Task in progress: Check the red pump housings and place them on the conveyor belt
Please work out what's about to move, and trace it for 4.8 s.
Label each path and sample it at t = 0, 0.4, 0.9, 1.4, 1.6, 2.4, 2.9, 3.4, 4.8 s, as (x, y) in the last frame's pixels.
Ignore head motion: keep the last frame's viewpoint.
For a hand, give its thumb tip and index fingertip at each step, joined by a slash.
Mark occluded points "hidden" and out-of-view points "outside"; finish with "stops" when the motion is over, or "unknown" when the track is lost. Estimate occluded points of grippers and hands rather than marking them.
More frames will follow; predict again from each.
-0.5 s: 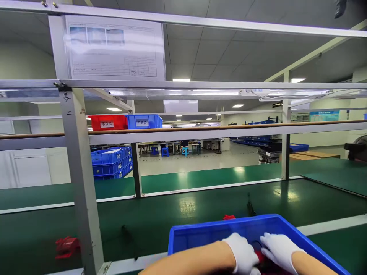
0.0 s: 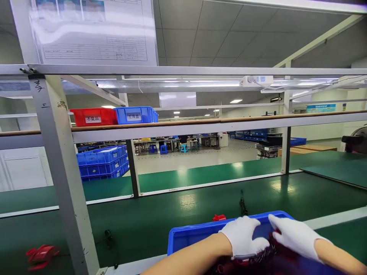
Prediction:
red pump housing with black cord: (268, 248) hidden hidden (304, 245) (290, 238) (276, 226) (276, 228) (279, 232) (284, 232)
left hand: (272, 246)/(261, 228) (280, 226)/(256, 191) (246, 193)/(249, 207) (274, 228)/(264, 213) (274, 225)/(267, 222) (240, 202)/(259, 207) (239, 202)/(266, 217) (244, 205)/(270, 217) (269, 238)/(260, 213)
right hand: (275, 233)/(272, 229) (277, 184)/(286, 189) (278, 218)/(290, 228) (282, 207)/(295, 225) (277, 206)/(284, 224) (266, 240)/(264, 222) (267, 244)/(267, 227) (267, 247)/(268, 225) (294, 241)/(291, 251)

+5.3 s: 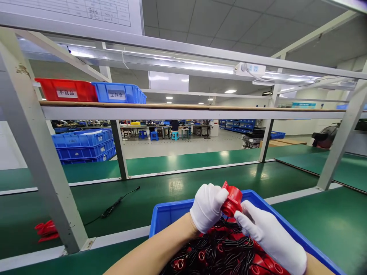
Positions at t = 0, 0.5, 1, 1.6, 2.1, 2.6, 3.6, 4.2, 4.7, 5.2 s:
red pump housing with black cord: (231, 200) (235, 175) (194, 188) (174, 194) stops
red pump housing with black cord: hidden hidden hidden hidden hidden (185, 215) (209, 192) (221, 201) (217, 192) (221, 189)
left hand: (224, 200)/(228, 196) (222, 214)/(216, 192) (220, 214)/(213, 199) (219, 211)/(212, 200) (218, 209)/(214, 200) (224, 193)/(224, 188) (209, 181)/(223, 183) (216, 182)/(235, 190) (216, 183)/(227, 182) (209, 176)/(226, 184)
right hand: (235, 213)/(240, 221) (259, 170)/(255, 184) unknown

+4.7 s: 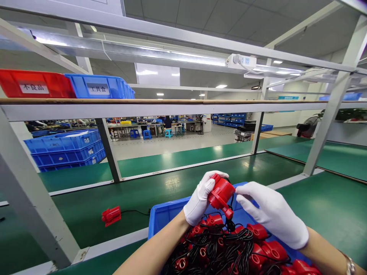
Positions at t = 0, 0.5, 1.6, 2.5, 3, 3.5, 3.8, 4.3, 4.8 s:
red pump housing with black cord: (221, 193) (227, 191) hidden (181, 200) stops
red pump housing with black cord: hidden hidden hidden (258, 232) (246, 196) (222, 190) (219, 189) (224, 195) (223, 195)
left hand: (214, 180)/(226, 177) (207, 173)/(224, 179) (216, 204)/(210, 195) (214, 201)/(210, 195) (233, 203)/(223, 185) unknown
right hand: (239, 199)/(236, 194) (238, 189)/(242, 206) unknown

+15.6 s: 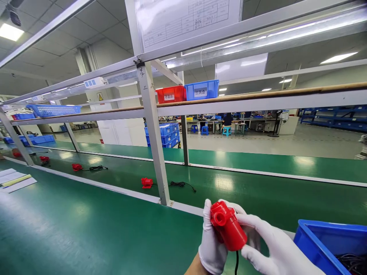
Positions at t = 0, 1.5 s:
red pump housing with black cord: (228, 225) (236, 235)
left hand: (205, 200)/(228, 215) (239, 249)/(219, 218)
right hand: (239, 248)/(228, 221) (254, 247)/(234, 224)

